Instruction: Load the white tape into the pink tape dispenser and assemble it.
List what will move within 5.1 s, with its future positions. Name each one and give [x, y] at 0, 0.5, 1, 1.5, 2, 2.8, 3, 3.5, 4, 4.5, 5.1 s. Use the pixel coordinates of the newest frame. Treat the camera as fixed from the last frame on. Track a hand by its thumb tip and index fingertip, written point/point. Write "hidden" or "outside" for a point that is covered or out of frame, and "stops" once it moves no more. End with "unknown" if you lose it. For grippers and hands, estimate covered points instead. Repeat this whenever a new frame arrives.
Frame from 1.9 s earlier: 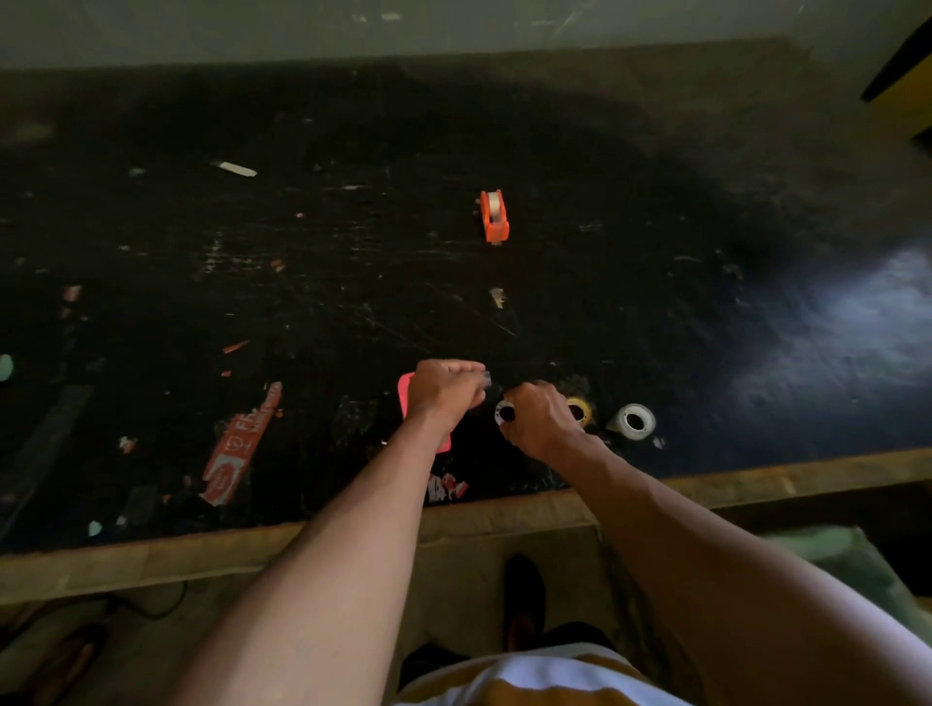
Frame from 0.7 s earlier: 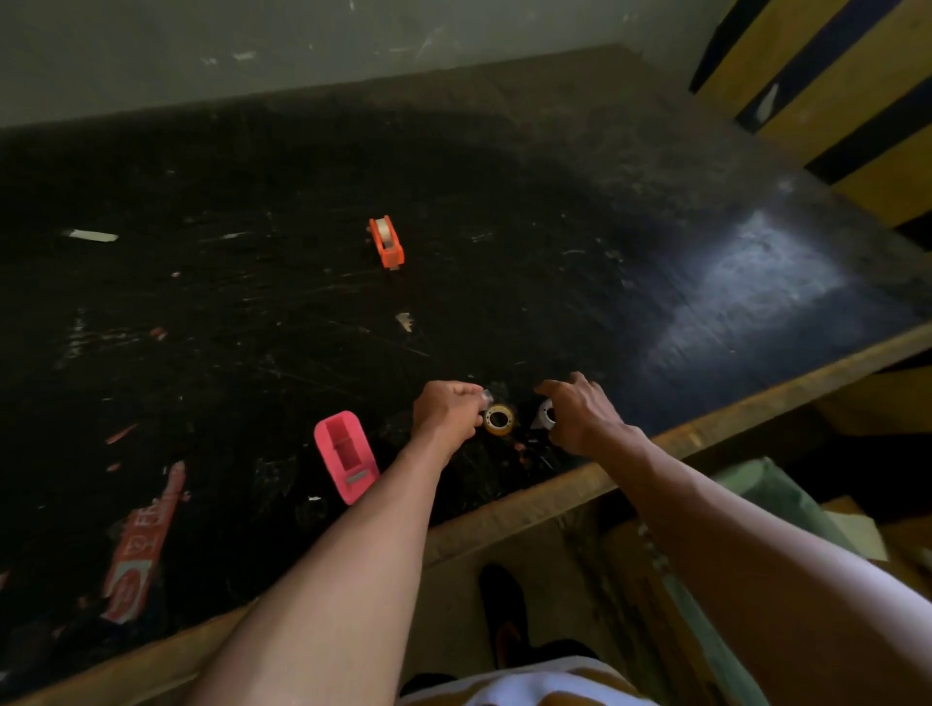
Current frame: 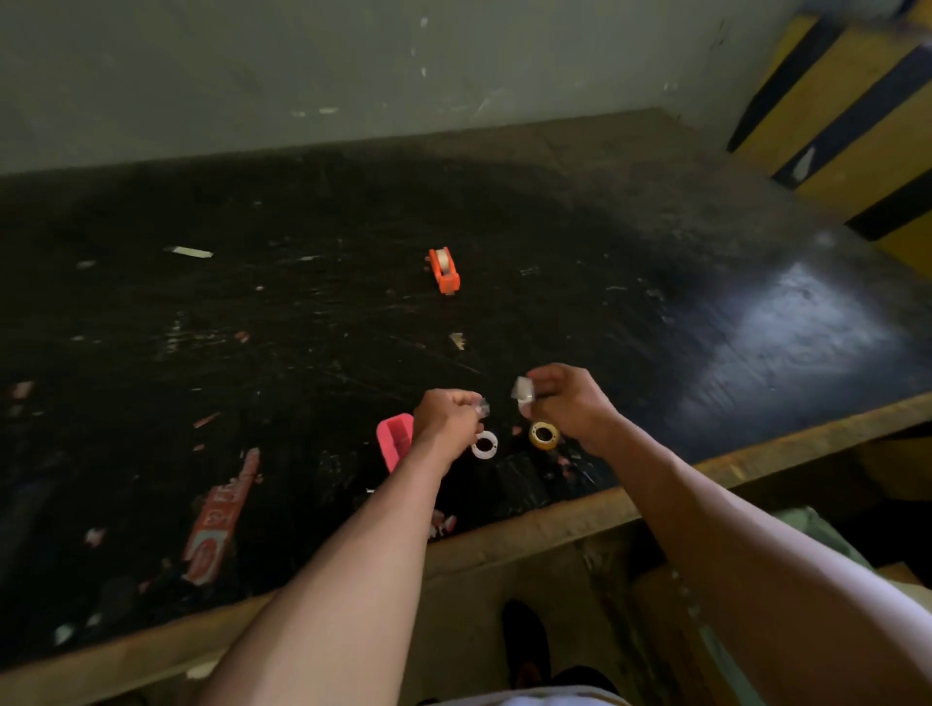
thick white tape roll: [523, 392] [441, 432] [391, 446] [374, 448] [396, 410] [421, 420] [410, 417] [396, 427] stops
small translucent tape spindle: [481, 409] [425, 431] [390, 440] hidden hidden hidden hidden hidden hidden hidden hidden
left hand: [478, 407]/[483, 399] [432, 431]/[427, 410] [402, 442]/[395, 424] [382, 444]/[380, 426] [404, 417]/[391, 404] [420, 428]/[412, 417] [412, 427]/[402, 417] [400, 438]/[391, 428] [400, 437]/[392, 422] [398, 438]/[390, 424] [405, 443]/[382, 424]
right hand: [526, 412]/[530, 380] [453, 451]/[447, 410] [412, 460]/[400, 419] [392, 460]/[389, 424] [416, 406]/[398, 394] [425, 419]/[417, 410] [412, 419]/[408, 411] [399, 432]/[400, 425] stops

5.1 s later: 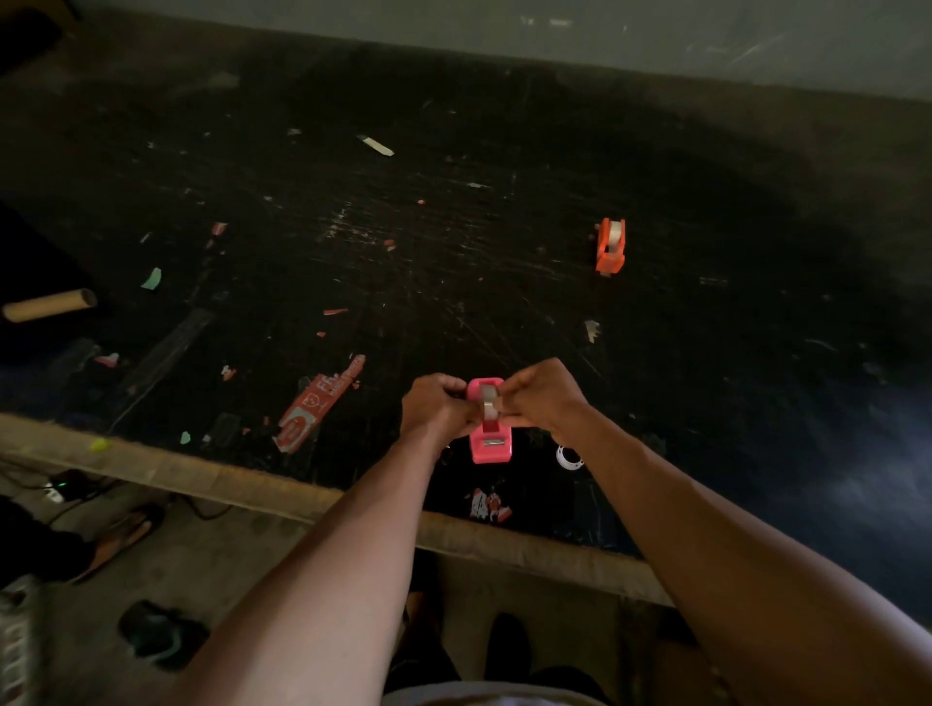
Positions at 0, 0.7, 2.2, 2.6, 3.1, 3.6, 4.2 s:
pink tape dispenser: [489, 424] [489, 422] [521, 309] [539, 249] [542, 231] stops
thick white tape roll: [489, 402] [488, 401] [523, 299] [542, 245] [545, 229] stops
left hand: [490, 418]/[476, 390] [485, 406]/[481, 392] [518, 310]/[511, 285] [528, 248]/[538, 237] [540, 231]/[544, 219] stops
right hand: [495, 405]/[494, 396] [496, 399]/[497, 394] [532, 298]/[525, 290] [552, 240]/[545, 233] [556, 225]/[548, 220] [557, 229]/[556, 206] [554, 230]/[548, 225]

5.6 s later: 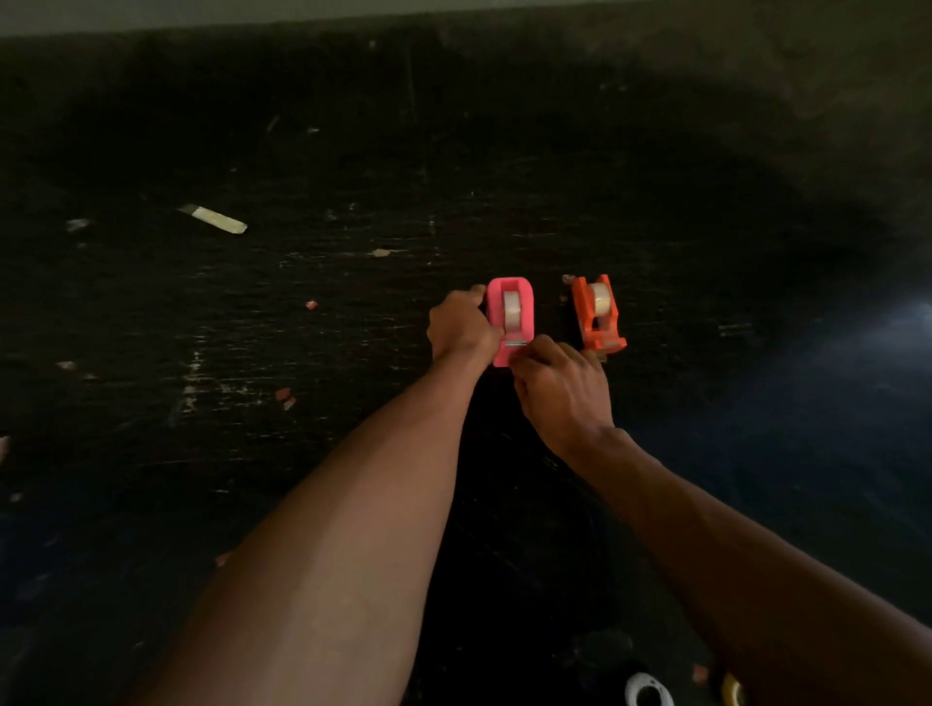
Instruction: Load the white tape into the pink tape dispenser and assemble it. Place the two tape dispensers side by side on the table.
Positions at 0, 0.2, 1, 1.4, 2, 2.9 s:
pink tape dispenser: [511, 320] [511, 320] [512, 319] [511, 320] [544, 397] [544, 397]
yellow tape roll: [732, 690] [732, 690] [732, 690] [732, 690] [732, 690] [603, 545]
left hand: [490, 323]/[475, 285] [494, 328]/[478, 287] [479, 300]/[479, 289] [488, 324]/[479, 293] [598, 536]/[583, 511] [521, 605]/[514, 552]
right hand: [517, 380]/[513, 370] [510, 379]/[514, 375] [527, 354]/[525, 316] [526, 355]/[533, 307] [664, 556]/[660, 524] [625, 602]/[608, 539]

